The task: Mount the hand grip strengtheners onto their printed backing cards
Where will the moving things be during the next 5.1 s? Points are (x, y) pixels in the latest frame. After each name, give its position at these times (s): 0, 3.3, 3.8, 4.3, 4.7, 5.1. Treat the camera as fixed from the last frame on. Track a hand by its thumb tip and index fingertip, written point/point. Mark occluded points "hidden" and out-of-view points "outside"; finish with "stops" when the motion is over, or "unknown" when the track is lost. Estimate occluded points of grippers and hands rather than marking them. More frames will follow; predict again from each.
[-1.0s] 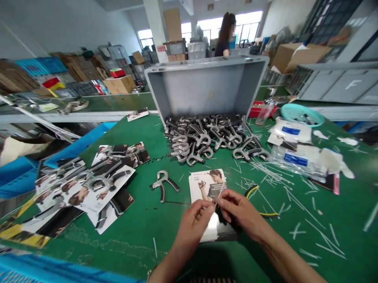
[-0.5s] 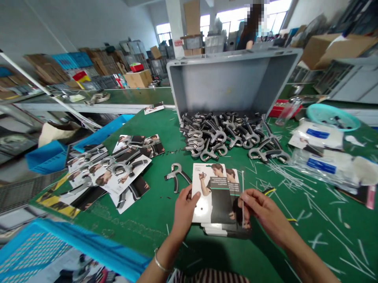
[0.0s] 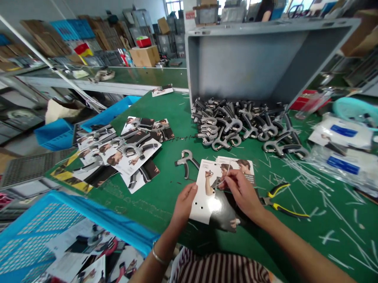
printed backing card: (214, 194) (256, 177) (242, 180) (226, 185) (221, 200) (219, 198)
right hand: (227, 178)/(226, 178) (214, 188)/(213, 186) unknown

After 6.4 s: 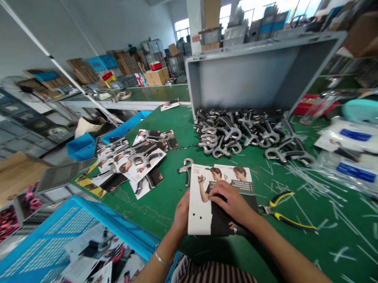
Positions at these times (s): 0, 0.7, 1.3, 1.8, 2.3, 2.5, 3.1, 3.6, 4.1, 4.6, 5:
printed backing card: (211, 201) (220, 202) (238, 202) (238, 198) (236, 197) (236, 197) (236, 197) (236, 197) (223, 199) (215, 199) (215, 198)
white zip tie: hidden hidden hidden hidden (325, 207) (288, 203) (247, 217) (246, 216) (260, 174) (217, 178) (212, 180)
left hand: (193, 193)/(197, 188) (210, 199)/(207, 189) (221, 204)/(216, 191) (223, 201)/(219, 189) (215, 192)/(214, 181) (237, 204)/(246, 194) (248, 222)/(244, 224) (223, 210)/(220, 213) (201, 184)/(201, 188) (198, 184)/(201, 186) (201, 187)/(202, 184)
right hand: (208, 198)/(208, 199) (290, 189)/(286, 189) (248, 167)/(250, 165) (298, 208)/(300, 210) (324, 197)/(309, 191) (282, 203)/(268, 195) (250, 201)/(244, 206) (250, 210)/(250, 219) (250, 176)/(249, 175) (213, 178)/(210, 177) (207, 183)/(206, 183)

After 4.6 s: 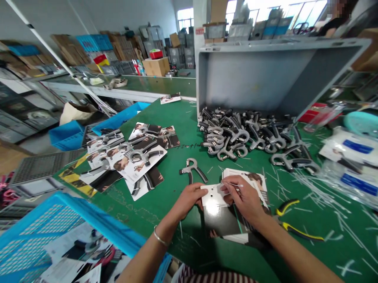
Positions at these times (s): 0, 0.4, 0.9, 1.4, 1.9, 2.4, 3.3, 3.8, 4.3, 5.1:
printed backing card: (230, 209) (229, 207) (231, 208) (234, 211) (234, 212) (234, 212) (234, 212) (238, 217) (247, 217) (253, 214)
gray and black hand grip strengthener: (191, 168) (191, 168) (191, 168) (191, 168) (191, 168) (191, 168) (191, 168) (191, 169) (190, 169) (241, 208)
white zip tie: (233, 186) (224, 186) (223, 184) hidden hidden hidden hidden (219, 193) (235, 228) hidden
left hand: (209, 190)/(210, 192) (211, 193)/(211, 189) (204, 214)/(209, 214) (210, 200)/(212, 194) (214, 200)/(212, 191) (213, 200)/(210, 190) (212, 196)/(210, 189) (214, 193)/(213, 189) (226, 218)/(223, 209) (231, 207)/(233, 199)
right hand: (228, 185)/(224, 183) (220, 189)/(217, 190) (222, 185)/(221, 187) (221, 187)/(220, 188) (222, 189)/(217, 190) (216, 195)/(215, 193) (217, 195)/(215, 195) (232, 185)/(230, 187) (195, 171)/(196, 166) (259, 219)/(259, 212)

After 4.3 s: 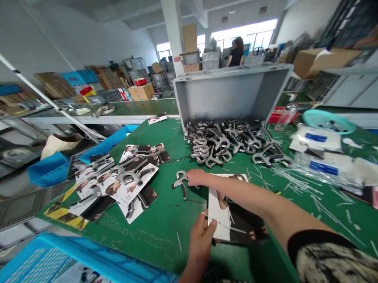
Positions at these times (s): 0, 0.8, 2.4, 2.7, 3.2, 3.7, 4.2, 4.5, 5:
printed backing card: (232, 212) (235, 210) hidden (230, 197) (233, 211) stops
gray and black hand grip strengthener: (182, 181) (232, 208) hidden (229, 199) (235, 210) (234, 210) (234, 201) (233, 205) (233, 207)
left hand: (218, 219)/(215, 212) (220, 208)/(221, 200) (276, 196)/(275, 182) (233, 204)/(234, 201) (234, 202)/(238, 200) (234, 206)/(239, 204) (241, 216)/(244, 219) (242, 238)/(240, 225) (219, 231)/(221, 226)
right hand: (186, 181)/(187, 177) (246, 214)/(246, 208) unknown

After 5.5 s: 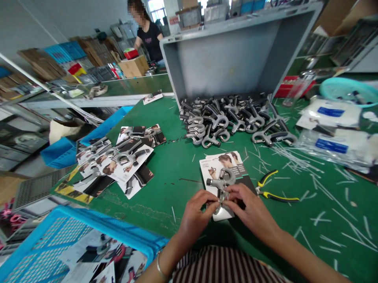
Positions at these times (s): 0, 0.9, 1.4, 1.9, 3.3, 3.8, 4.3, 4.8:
white zip tie: (221, 201) (221, 203) (221, 204) (222, 205) (224, 207) (226, 208) (225, 210) (227, 213)
left hand: (218, 203)/(219, 204) (219, 206)/(220, 206) (219, 205)/(220, 207) (220, 208)/(221, 209) (222, 208)/(223, 210) (223, 209)/(224, 211) (224, 211)/(224, 212) (224, 217)/(225, 220)
right hand: (225, 200)/(223, 194) (225, 204)/(227, 210) (227, 206)/(228, 211) (226, 206)/(228, 212) (228, 209)/(229, 215) (230, 211)/(228, 211) (229, 211)/(231, 215) (228, 214)/(228, 215)

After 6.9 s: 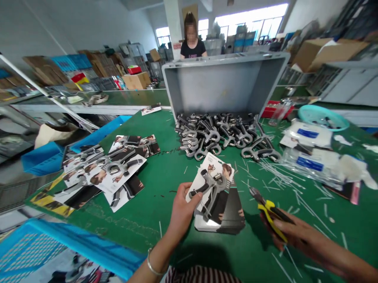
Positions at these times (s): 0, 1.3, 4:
printed backing card: (210, 189) (217, 196) (125, 171)
gray and black hand grip strengthener: (213, 189) (217, 196) (126, 169)
yellow and black cutting pliers: hidden (235, 223) (267, 226)
left hand: (200, 193)/(195, 187) (202, 191)/(199, 188) (166, 165)/(163, 161)

